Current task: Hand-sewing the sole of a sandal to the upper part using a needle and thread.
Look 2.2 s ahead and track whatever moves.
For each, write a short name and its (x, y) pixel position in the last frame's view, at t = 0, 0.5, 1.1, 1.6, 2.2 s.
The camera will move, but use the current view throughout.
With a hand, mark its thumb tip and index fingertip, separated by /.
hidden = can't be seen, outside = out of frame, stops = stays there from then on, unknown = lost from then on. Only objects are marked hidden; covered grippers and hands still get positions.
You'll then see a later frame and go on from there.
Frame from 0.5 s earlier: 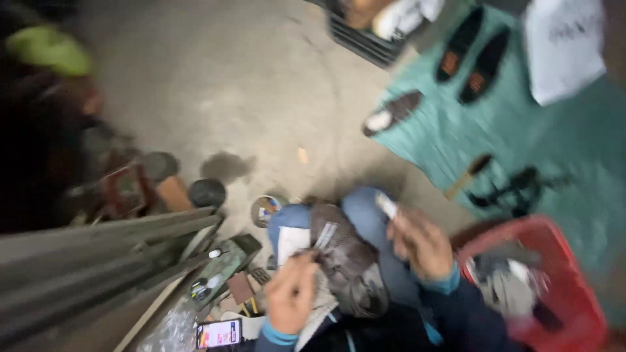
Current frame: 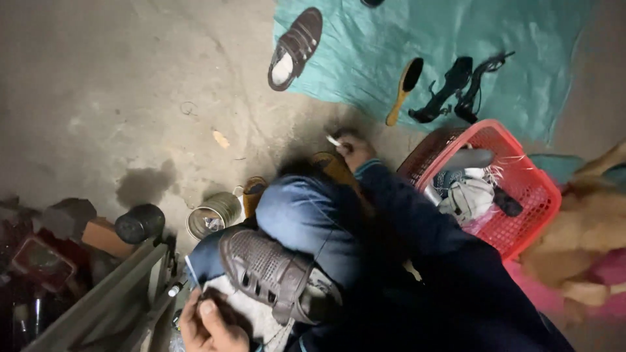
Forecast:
white cigarette: (334, 141) (319, 141) (336, 138) (252, 183) (252, 183)
sewing awl needle: (195, 278) (199, 274) (223, 252) (206, 231) (224, 209)
left hand: (206, 309)/(198, 295) (211, 301)/(204, 289) (229, 280)/(221, 265) (209, 235)/(205, 228) (233, 217)/(222, 218)
right hand: (341, 149)/(339, 144) (326, 146)/(327, 145) (340, 147)/(345, 134) (328, 241)/(325, 196) (314, 244)/(314, 206)

